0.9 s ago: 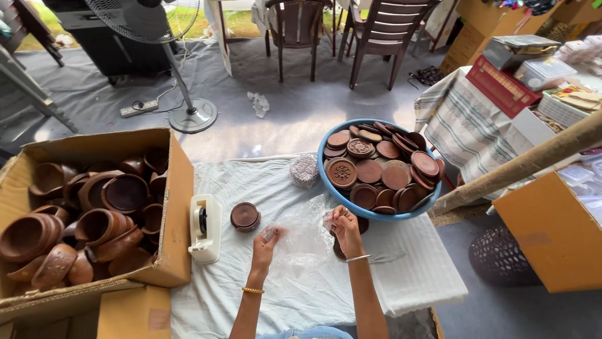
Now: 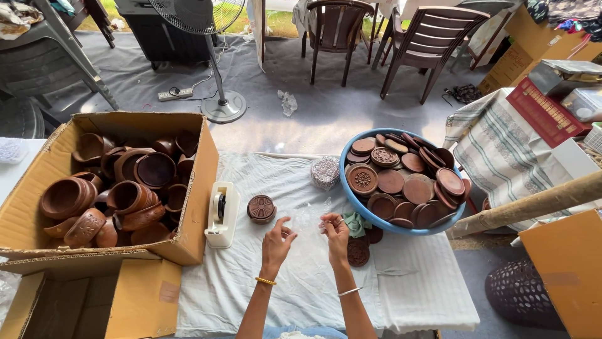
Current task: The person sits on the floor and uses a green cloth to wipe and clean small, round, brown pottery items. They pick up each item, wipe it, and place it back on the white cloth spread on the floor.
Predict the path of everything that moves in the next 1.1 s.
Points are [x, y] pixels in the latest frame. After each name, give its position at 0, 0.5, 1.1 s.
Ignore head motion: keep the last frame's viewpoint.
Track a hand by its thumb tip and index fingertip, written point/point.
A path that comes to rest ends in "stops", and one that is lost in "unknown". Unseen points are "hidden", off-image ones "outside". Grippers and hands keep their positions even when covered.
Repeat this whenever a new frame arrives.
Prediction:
clear plastic sheet: [307, 235] [308, 224] [306, 253]
left hand: [296, 233]/[288, 218] [255, 219]/[254, 214] [286, 236]/[294, 226]
right hand: [326, 219]/[324, 217] [371, 223]/[370, 220] [308, 225]/[316, 209]

